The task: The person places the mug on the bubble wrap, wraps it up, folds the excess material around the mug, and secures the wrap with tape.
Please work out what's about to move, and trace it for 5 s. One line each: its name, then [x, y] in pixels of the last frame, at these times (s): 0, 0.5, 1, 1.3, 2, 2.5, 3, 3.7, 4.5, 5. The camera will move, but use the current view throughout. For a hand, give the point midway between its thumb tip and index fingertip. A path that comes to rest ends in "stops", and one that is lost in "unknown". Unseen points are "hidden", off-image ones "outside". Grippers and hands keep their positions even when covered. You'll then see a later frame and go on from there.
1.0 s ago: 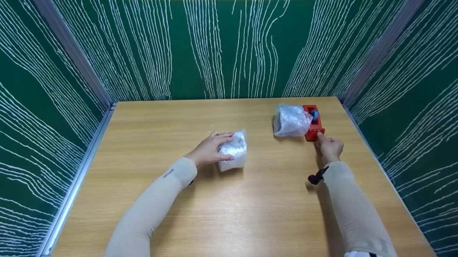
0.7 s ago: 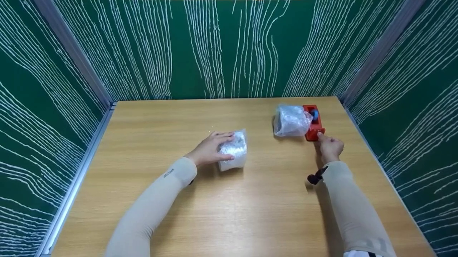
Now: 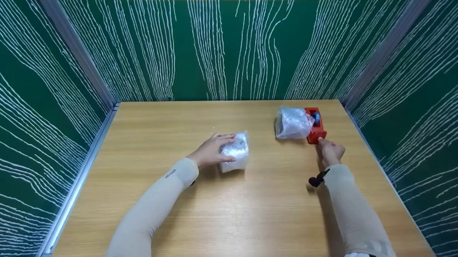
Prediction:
piece of clear tape: [319, 136] [323, 138] [322, 137] [322, 136] [315, 132] [304, 137] [288, 138] [271, 137] [257, 133] [256, 133]
right hand: [329, 138] [332, 136] [333, 136] [333, 135] [328, 133] [313, 135] [296, 133] [280, 135] [269, 131] [268, 131]

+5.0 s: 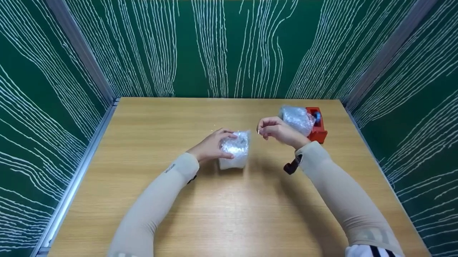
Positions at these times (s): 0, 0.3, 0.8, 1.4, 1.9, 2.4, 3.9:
piece of clear tape: [258, 131] [255, 129] [245, 129] [243, 132] [245, 133] [245, 134] hidden
right hand: [269, 130] [267, 127] [257, 126] [256, 131] stops

